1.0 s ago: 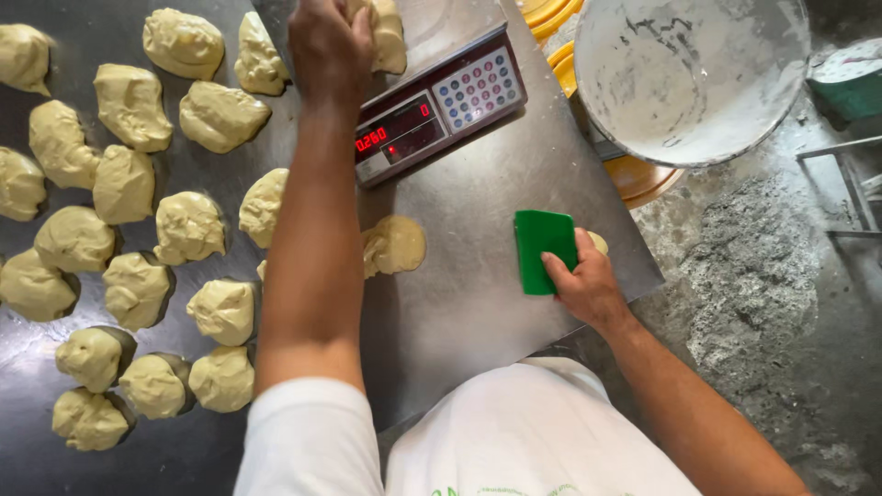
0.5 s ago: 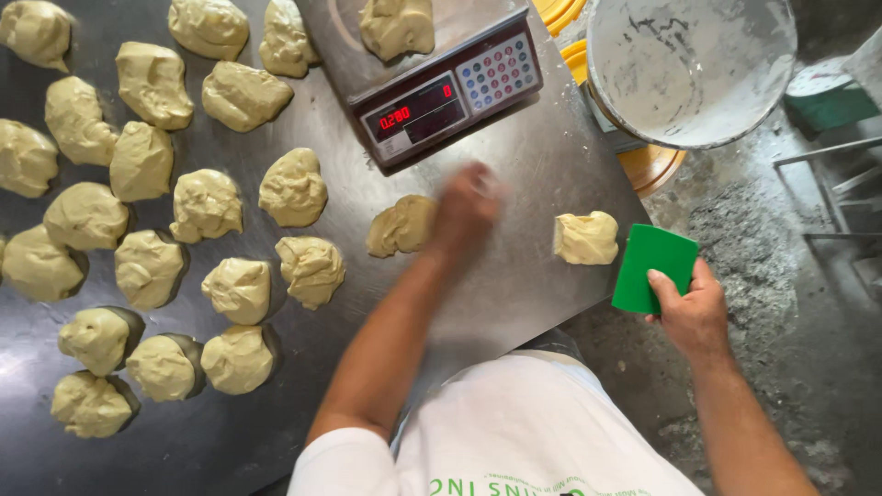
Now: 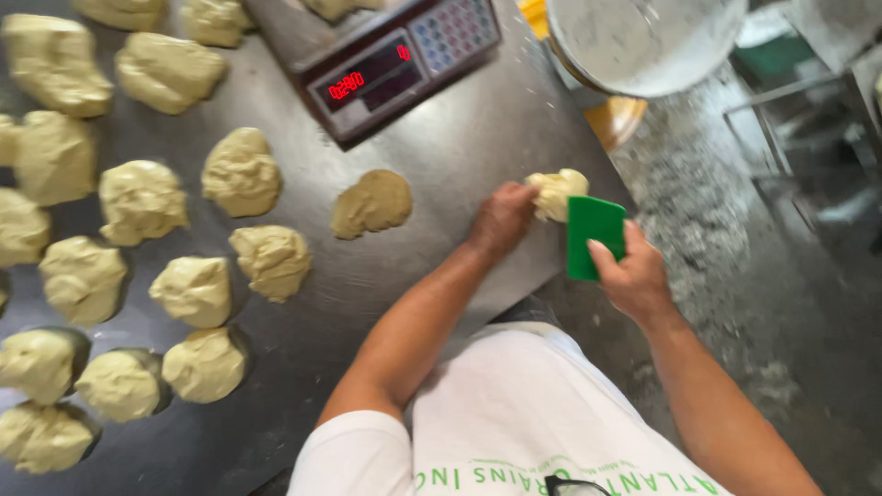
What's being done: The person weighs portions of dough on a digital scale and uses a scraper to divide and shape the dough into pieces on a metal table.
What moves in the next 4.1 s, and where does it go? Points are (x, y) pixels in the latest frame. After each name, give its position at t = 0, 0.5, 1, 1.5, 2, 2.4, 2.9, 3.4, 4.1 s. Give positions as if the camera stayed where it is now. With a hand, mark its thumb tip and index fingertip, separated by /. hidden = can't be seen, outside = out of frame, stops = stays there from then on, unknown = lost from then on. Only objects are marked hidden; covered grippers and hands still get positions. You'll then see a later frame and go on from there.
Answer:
green plastic dough scraper: (595, 237) (533, 178) (583, 209) (600, 215) (565, 228) (551, 203) (666, 211) (536, 167) (473, 165)
large lumpy dough portion: (342, 6) (342, 6) (342, 6) (342, 6) (342, 6) (342, 6) outside (365, 86) outside
left hand: (532, 203)/(538, 194) (501, 168)/(498, 139) outside outside (522, 211)/(522, 209) (462, 160)/(462, 151) outside (379, 70)/(385, 68) outside
right hand: (594, 245)/(603, 234) (539, 177)/(553, 160) (581, 215)/(585, 207) (599, 220)/(601, 210) (564, 236)/(578, 223) (557, 210)/(565, 199) (666, 217)/(671, 215) (550, 177)/(545, 156) (485, 164)/(483, 155)

